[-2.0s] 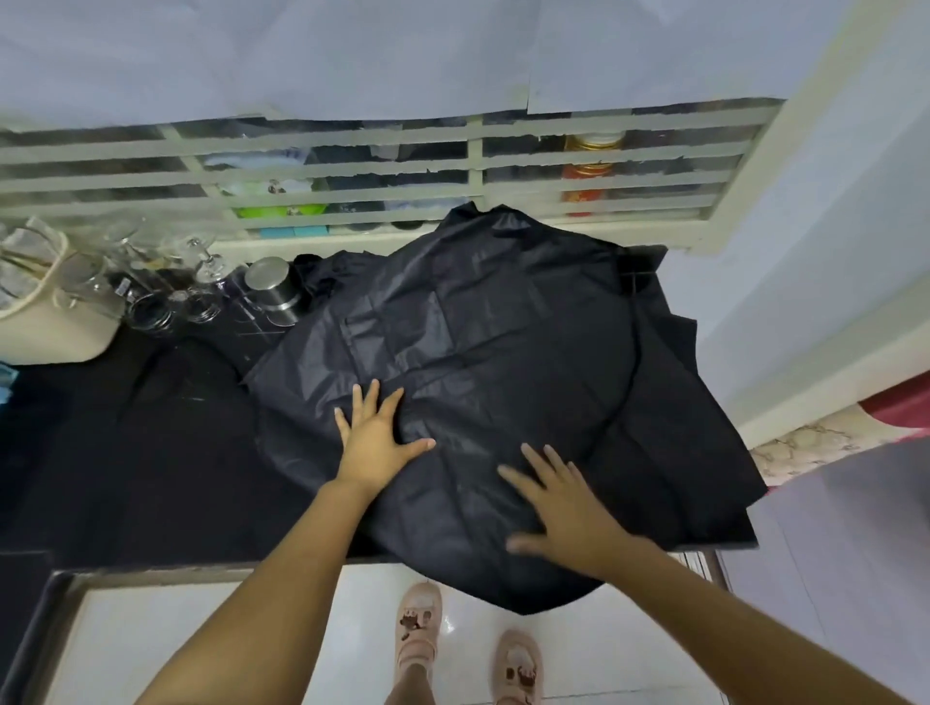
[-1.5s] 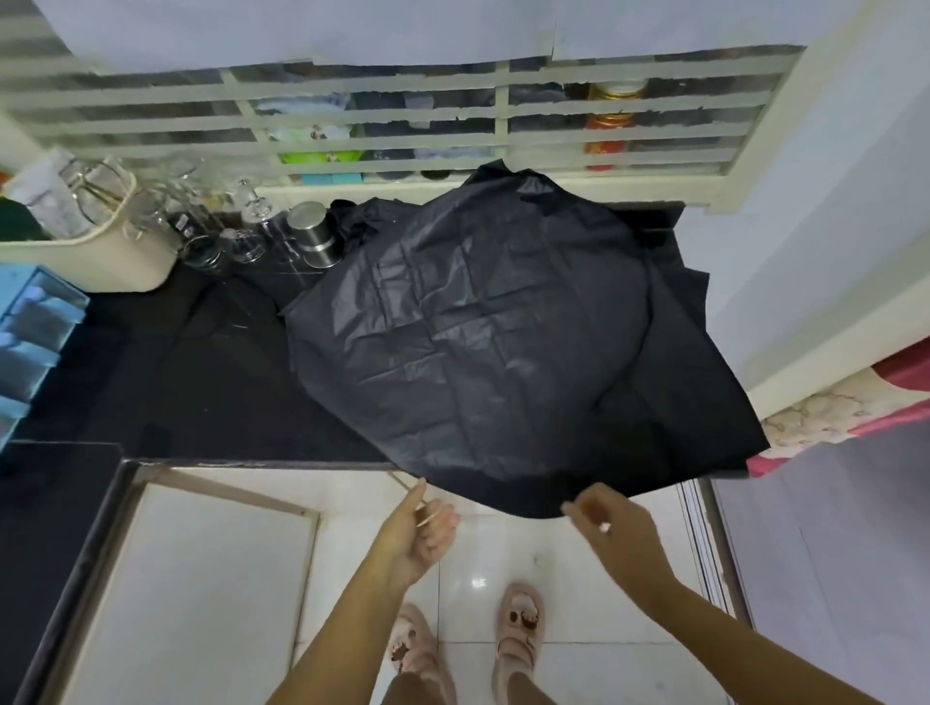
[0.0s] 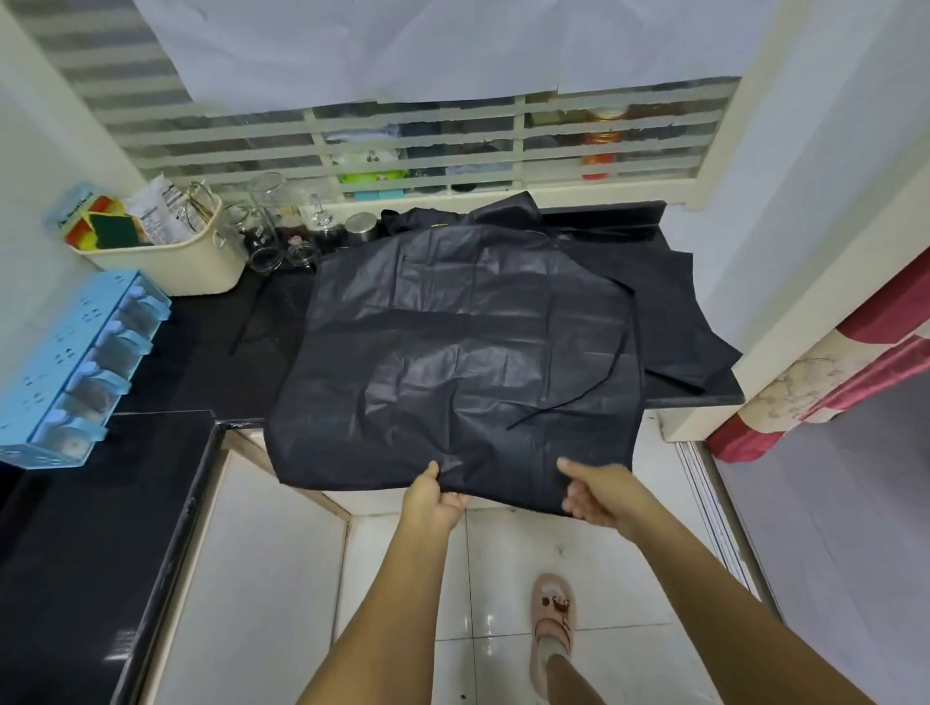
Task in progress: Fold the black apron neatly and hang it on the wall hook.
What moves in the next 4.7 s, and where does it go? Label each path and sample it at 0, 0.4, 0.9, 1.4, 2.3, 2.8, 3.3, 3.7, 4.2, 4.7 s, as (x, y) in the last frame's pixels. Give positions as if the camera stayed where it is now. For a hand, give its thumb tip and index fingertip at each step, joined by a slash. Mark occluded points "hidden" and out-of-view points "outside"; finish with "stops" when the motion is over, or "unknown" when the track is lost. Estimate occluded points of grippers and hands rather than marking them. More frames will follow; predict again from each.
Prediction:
black apron with yellow cooking print: (465, 371) (470, 373) (480, 371) (488, 385) (507, 399) (506, 352) (500, 367) (494, 364) (501, 354) (501, 363)
left hand: (441, 462)/(455, 461) (461, 471)/(480, 468) (466, 474)/(480, 465) (474, 491)/(479, 473) (289, 402)/(305, 400) (347, 230)/(348, 235) (457, 298)/(430, 265) (464, 283)/(452, 262) (468, 256)/(458, 255) (466, 257)/(455, 257)
right hand: (558, 464)/(567, 497) (550, 397)/(557, 420) (754, 371)/(738, 374) (590, 457)/(572, 456) (723, 396)/(705, 392) (633, 241)/(627, 255) (554, 284)/(553, 262) (532, 283)/(537, 270) (540, 271)/(545, 266) (541, 272)/(543, 264)

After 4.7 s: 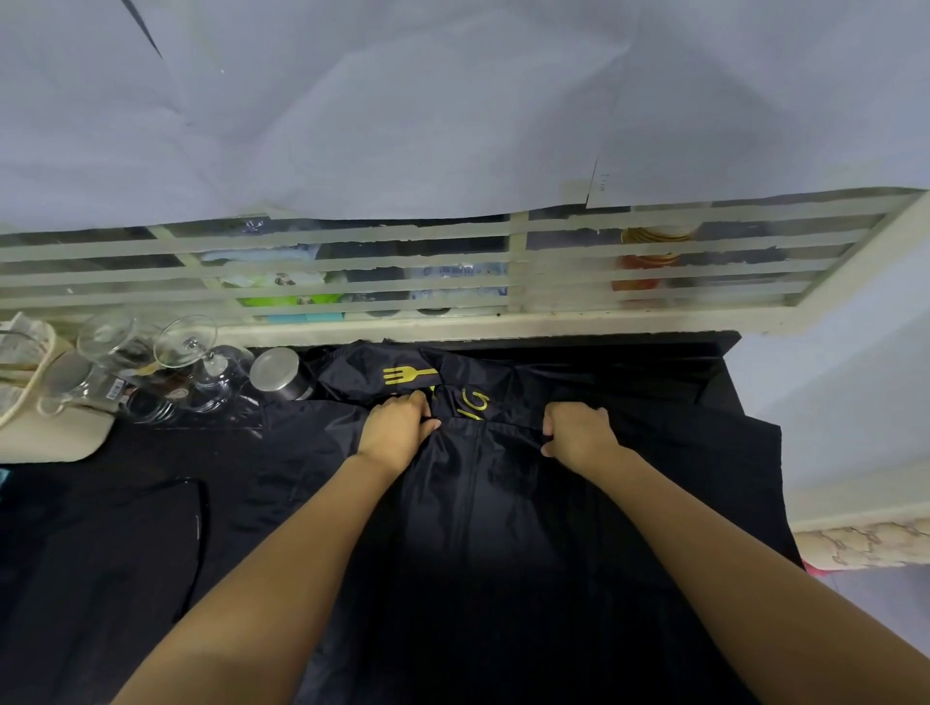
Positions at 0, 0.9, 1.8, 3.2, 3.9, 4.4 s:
black apron with yellow cooking print: (487, 552) (485, 556) (484, 597) outside (491, 585) (481, 592)
left hand: (437, 413)/(421, 407) (383, 591)/(368, 527) outside/(338, 651) outside (321, 520)/(317, 503) (441, 584)/(444, 524)
right hand: (547, 443)/(551, 432) (482, 623)/(484, 572) outside/(600, 663) outside (686, 528)/(695, 531) (517, 583)/(522, 521)

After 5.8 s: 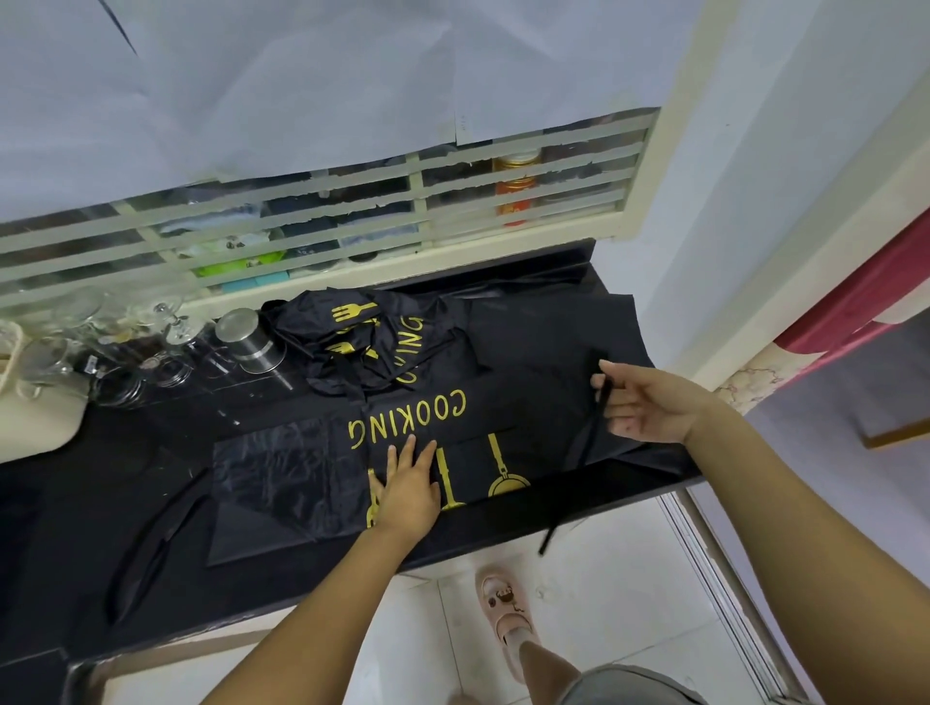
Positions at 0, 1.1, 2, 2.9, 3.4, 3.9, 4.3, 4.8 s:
black apron with yellow cooking print: (450, 462) (429, 451) (420, 450) (432, 451) (441, 454) (442, 452) (429, 450) (378, 454)
left hand: (432, 475)/(434, 440) (298, 471)/(287, 456) (224, 480)/(228, 494) (353, 510)/(346, 523) (399, 456)/(405, 457) (456, 442)/(432, 401) (477, 462)/(443, 422) (393, 408)/(400, 403)
right hand: (592, 369)/(594, 388) (454, 448)/(439, 401) (404, 485)/(389, 437) (404, 476)/(392, 442) (564, 405)/(581, 383) (584, 406)/(612, 414) (568, 390)/(574, 380) (422, 370)/(416, 355)

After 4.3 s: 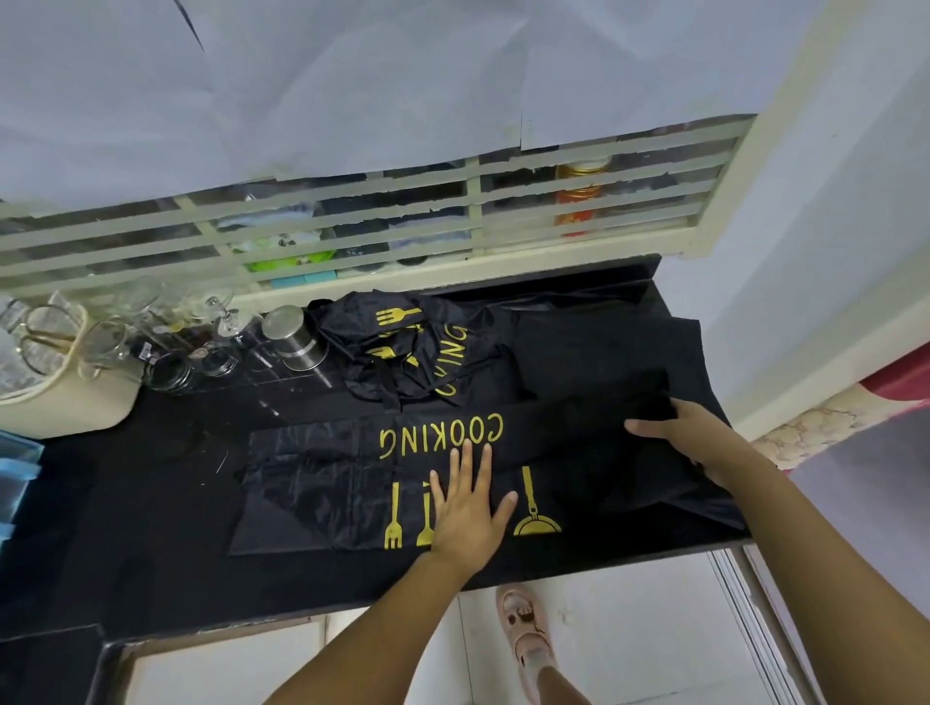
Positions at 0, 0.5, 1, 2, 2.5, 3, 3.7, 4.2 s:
black apron with yellow cooking print: (465, 472) (412, 478) (324, 491) (345, 476) (354, 484) (355, 494) (352, 500) (355, 502)
left hand: (515, 491)/(481, 442) (432, 427)/(439, 421) (250, 460)/(270, 454) (242, 494)/(242, 498) (251, 500)/(257, 479) (243, 509)/(252, 485) (234, 524)/(246, 488) (244, 515)/(241, 505)
right hand: (621, 424)/(628, 412) (467, 397)/(461, 378) (261, 460)/(261, 448) (399, 422)/(398, 421) (419, 446)/(398, 450) (396, 458)/(367, 472) (347, 453)/(344, 447) (418, 455)/(410, 463)

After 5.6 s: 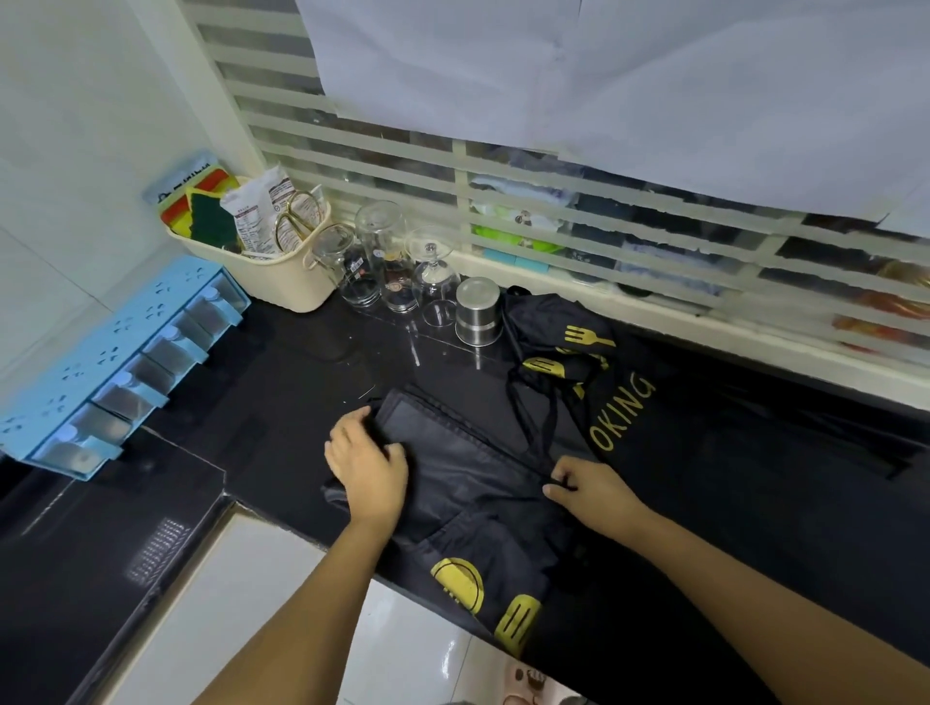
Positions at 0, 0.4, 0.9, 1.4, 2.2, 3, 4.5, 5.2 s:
black apron with yellow cooking print: (465, 509) (450, 508) (451, 505) (457, 502) (455, 506) (477, 559) (490, 475) (478, 478)
left hand: (391, 449)/(372, 415) (472, 532)/(439, 463) (476, 569)/(508, 509) (500, 559)/(494, 506) (505, 563)/(499, 497) (411, 617)/(453, 560) (478, 492)/(475, 442) (468, 463)/(451, 415)
right hand: (544, 485)/(555, 487) (549, 523)/(524, 499) (534, 466)/(565, 485) (595, 516)/(589, 512) (538, 488)/(570, 476) (555, 599)/(553, 597) (529, 473)/(551, 456) (497, 442)/(486, 397)

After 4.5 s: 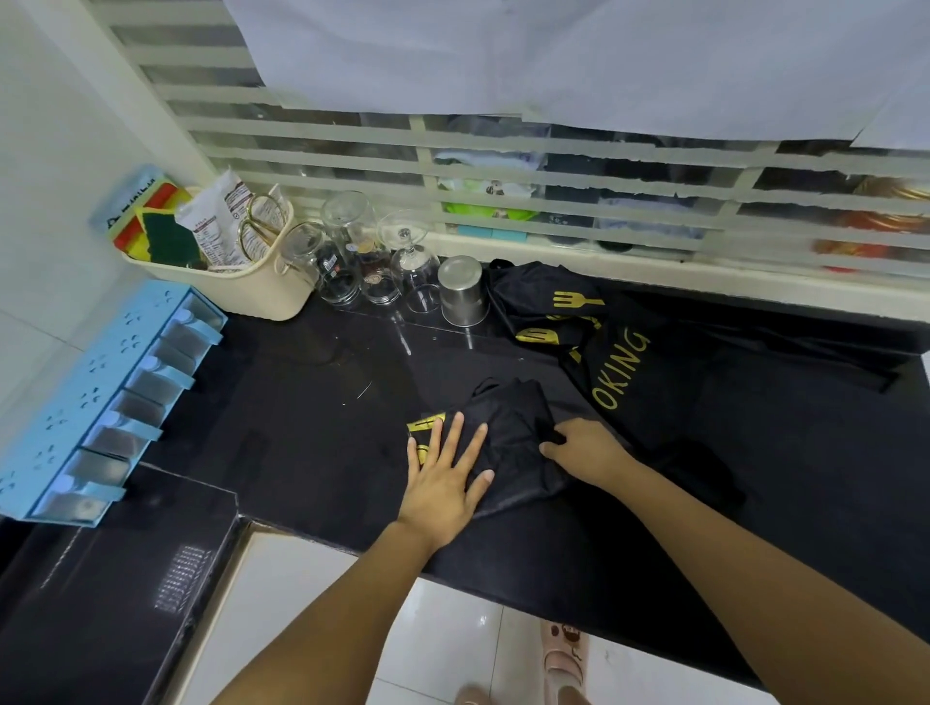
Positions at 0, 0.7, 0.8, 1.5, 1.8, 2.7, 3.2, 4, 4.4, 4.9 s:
black apron with yellow cooking print: (501, 451) (489, 455) (489, 455) (488, 454) (489, 449) (490, 483) (486, 469) (508, 482) (462, 431) (426, 458)
left hand: (493, 470)/(482, 422) (478, 443)/(453, 399) (477, 441)/(449, 401) (481, 416)/(465, 398) (488, 403)/(471, 400) (465, 524)/(462, 509) (449, 456)/(418, 439) (515, 440)/(518, 455) (461, 391)/(480, 420) (430, 390)/(471, 405)
right hand: (539, 442)/(557, 422) (503, 418)/(485, 375) (496, 414)/(486, 393) (497, 399)/(508, 382) (499, 403)/(504, 388) (526, 508)/(532, 503) (515, 440)/(529, 447) (519, 404)/(528, 390) (502, 440)/(463, 416) (448, 470)/(416, 472)

